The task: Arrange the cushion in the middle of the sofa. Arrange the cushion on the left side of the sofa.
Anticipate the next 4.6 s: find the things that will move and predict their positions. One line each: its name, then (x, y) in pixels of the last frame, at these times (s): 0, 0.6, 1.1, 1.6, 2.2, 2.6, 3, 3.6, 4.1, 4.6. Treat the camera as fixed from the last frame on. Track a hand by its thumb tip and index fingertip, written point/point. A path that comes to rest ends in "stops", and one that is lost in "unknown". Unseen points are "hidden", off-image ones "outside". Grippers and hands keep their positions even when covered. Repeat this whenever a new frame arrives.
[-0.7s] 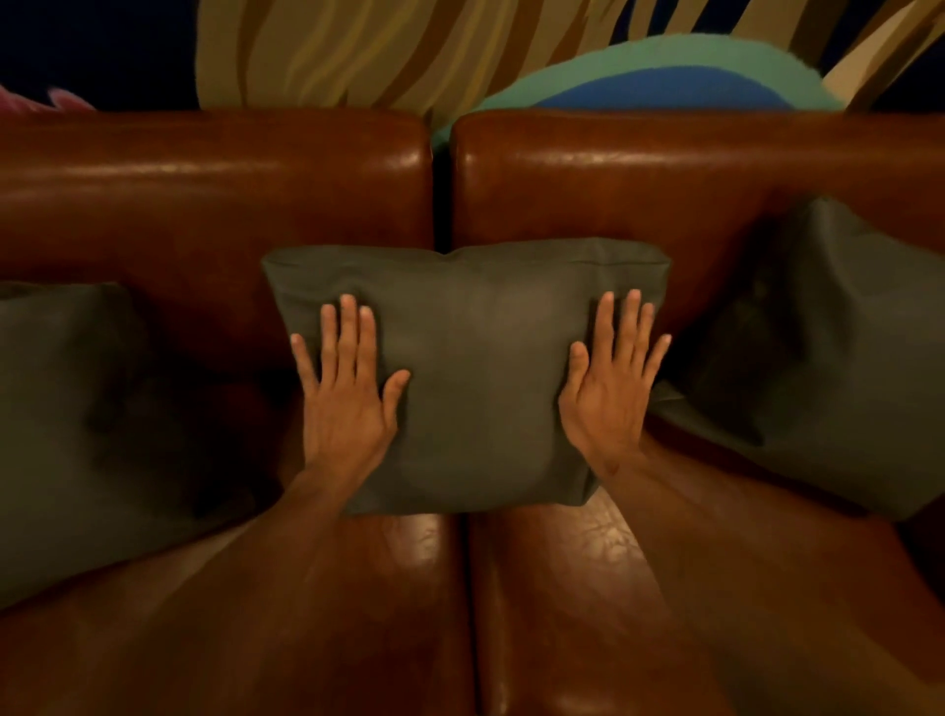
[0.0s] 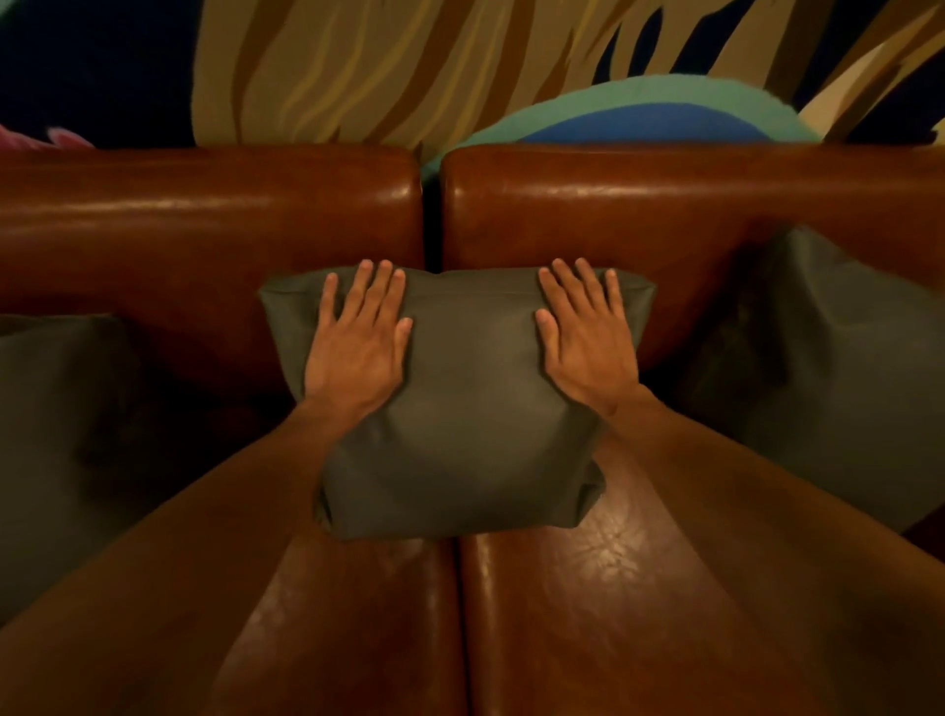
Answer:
gray-green square cushion: (74, 450) (74, 450) (74, 450) (74, 450) (74, 450) (66, 487) (73, 494) (34, 485) (38, 483) (85, 486)
left hand: (402, 319)/(391, 274) (461, 373)/(455, 321) (408, 352)/(391, 305) outside outside outside outside outside outside outside/(20, 333)
right hand: (544, 309)/(549, 273) (504, 355)/(513, 307) (459, 333)/(460, 313) outside/(29, 406) outside outside outside outside outside (65, 326)/(52, 345)

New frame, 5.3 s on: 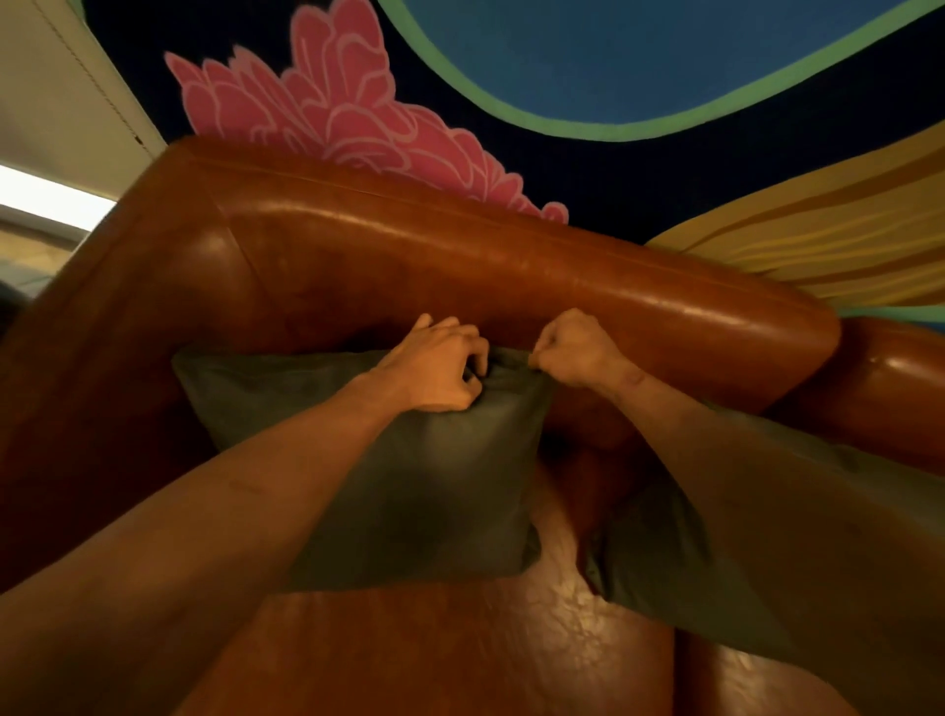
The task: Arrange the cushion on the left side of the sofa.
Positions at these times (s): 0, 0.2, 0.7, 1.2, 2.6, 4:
gray-green square cushion: (396, 466) (393, 460) (406, 455) (385, 425) (385, 409) (383, 404)
left hand: (474, 384)/(479, 378) (476, 371)/(483, 362) (346, 366)/(310, 356) (300, 356)/(249, 362) (280, 384)/(234, 331) (396, 514)/(369, 431)
right hand: (533, 357)/(537, 364) (542, 330)/(544, 338) (499, 348)/(522, 337) (480, 303)/(501, 316) (433, 343)/(480, 276) (387, 511)/(377, 424)

